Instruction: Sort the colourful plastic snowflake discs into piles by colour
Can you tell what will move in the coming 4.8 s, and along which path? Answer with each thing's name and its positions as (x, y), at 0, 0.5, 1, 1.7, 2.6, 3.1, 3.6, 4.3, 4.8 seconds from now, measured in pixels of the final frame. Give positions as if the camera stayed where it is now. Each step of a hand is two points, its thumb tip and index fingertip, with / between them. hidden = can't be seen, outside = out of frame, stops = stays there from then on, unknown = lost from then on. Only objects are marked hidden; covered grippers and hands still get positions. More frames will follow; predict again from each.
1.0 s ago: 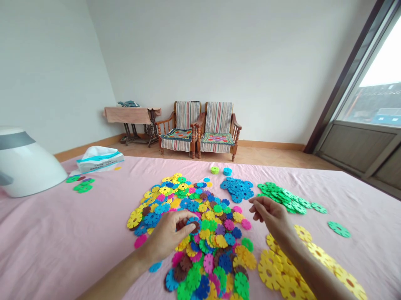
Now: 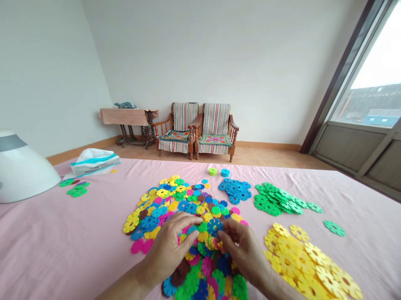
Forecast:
blue snowflake disc: (215, 227) (210, 232) (237, 199) (237, 199) hidden hidden hidden hidden hidden
left hand: (198, 231)/(204, 223) (203, 236)/(203, 241) (202, 235)/(203, 241) (198, 229)/(199, 234) (186, 231)/(198, 234) (187, 233)/(202, 235) (187, 216)/(193, 204) (188, 212)/(195, 208) (190, 212)/(189, 214)
right hand: (217, 231)/(222, 240) (216, 233)/(220, 242) (242, 204)/(239, 208) (244, 213)/(239, 210) (226, 230)/(215, 232) (225, 230)/(218, 230) (220, 237)/(215, 232) stops

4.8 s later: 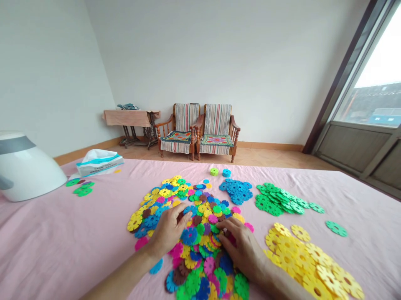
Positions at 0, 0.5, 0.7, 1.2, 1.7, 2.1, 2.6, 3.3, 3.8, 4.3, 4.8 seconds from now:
blue snowflake disc: (190, 212) (204, 239) (200, 233) (217, 224) (234, 197) hidden hidden hidden hidden hidden hidden
blue snowflake disc: (189, 236) hidden hidden hidden (188, 230) (189, 229) (205, 241) (239, 192) hidden hidden hidden
left hand: (191, 211)/(191, 213) (206, 240)/(203, 245) (204, 234)/(199, 241) (199, 232)/(201, 228) (184, 234)/(190, 232) (190, 235)/(194, 228) (202, 233)/(201, 243) stops
right hand: (221, 235)/(216, 231) (216, 239)/(213, 240) (216, 237)/(215, 246) (221, 230)/(226, 239) (243, 203)/(242, 204) (232, 214)/(232, 218) (213, 245)/(211, 248) (239, 203)/(238, 204) (230, 216)/(225, 214) (220, 224)/(221, 211) (226, 218)/(225, 212)

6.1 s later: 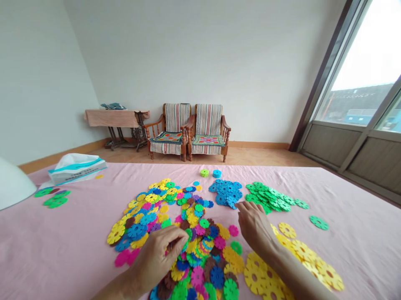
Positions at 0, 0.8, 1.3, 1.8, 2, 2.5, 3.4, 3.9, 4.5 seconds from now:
pile of mixed-colour snowflake discs: (179, 235) (179, 235) (179, 235) (179, 235) (179, 235) (181, 243) (180, 236) (176, 239) (179, 241)
left hand: (187, 238)/(189, 244) (187, 248)/(188, 256) (175, 226)/(179, 227) (169, 216)/(172, 218) (172, 219)/(174, 222) (183, 226)/(188, 223) (192, 250)/(196, 215) (161, 218)/(162, 197) (153, 213)/(154, 197)

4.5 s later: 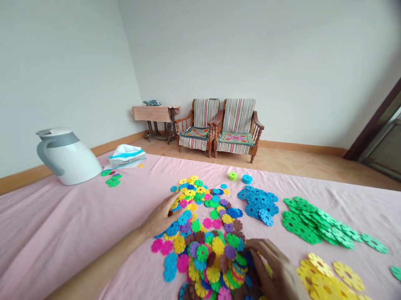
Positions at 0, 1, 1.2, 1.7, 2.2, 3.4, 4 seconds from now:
pile of mixed-colour snowflake discs: (204, 240) (203, 239) (203, 237) (203, 238) (207, 242) (210, 248) (208, 249)
left hand: (182, 209)/(183, 192) (184, 215)/(181, 190) (186, 207)/(183, 182) (209, 203)/(207, 183) (173, 214)/(175, 206) (169, 244)/(178, 232) (174, 221)/(170, 221)
right hand: (254, 252)/(245, 249) (243, 264)/(238, 241) (242, 263)/(238, 242) (243, 262)/(237, 242) (243, 258)/(237, 240) (248, 257)/(239, 247) outside/(239, 269)

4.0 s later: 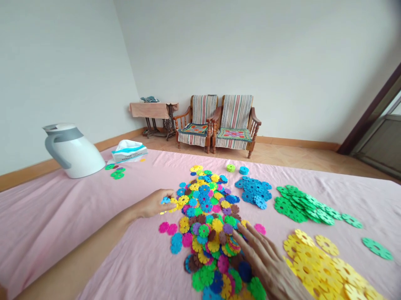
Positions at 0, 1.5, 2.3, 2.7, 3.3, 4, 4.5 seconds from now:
pile of mixed-colour snowflake discs: (208, 227) (193, 220) (198, 218) (200, 212) (200, 212) (197, 213) (196, 209)
yellow snowflake disc: hidden hidden (264, 227) (271, 222) (281, 204) (276, 207) (263, 214)
yellow snowflake disc: hidden hidden (270, 242) (274, 240) (292, 230) (287, 233) (277, 240)
yellow snowflake disc: hidden hidden hidden hidden (303, 215) (295, 218) (281, 222)
left hand: (178, 205)/(174, 206) (176, 190)/(176, 198) (169, 194)/(175, 192) (175, 183)/(177, 188) (266, 212)/(267, 213) (208, 236)/(209, 240) unknown
right hand: (242, 295)/(235, 238) (190, 224)/(189, 208) (263, 212)/(254, 216) (264, 212)/(258, 217) (283, 206)/(285, 218) (278, 208)/(280, 220) (265, 215)/(265, 222)

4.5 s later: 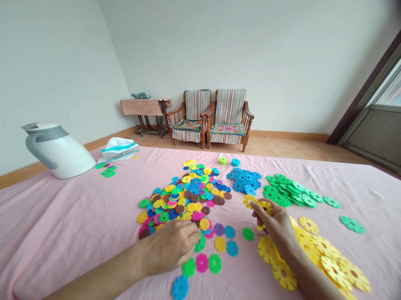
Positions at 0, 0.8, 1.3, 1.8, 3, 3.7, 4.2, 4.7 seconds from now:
pile of mixed-colour snowflake discs: (184, 203) (184, 203) (184, 203) (184, 203) (181, 205) (180, 193) stops
yellow snowflake disc: (251, 202) (240, 206) stops
yellow snowflake disc: (261, 223) (248, 222) stops
yellow snowflake disc: (265, 207) (257, 206) (251, 212) stops
green snowflake disc: (199, 241) (202, 241) (212, 224) (221, 209) (247, 206) stops
right hand: (251, 202)/(252, 208) (249, 203)/(248, 200) (259, 198)/(255, 194) (264, 197)/(259, 195) (257, 204)/(254, 202) (254, 205)/(252, 203) (254, 206)/(251, 204) (252, 208)/(250, 206)

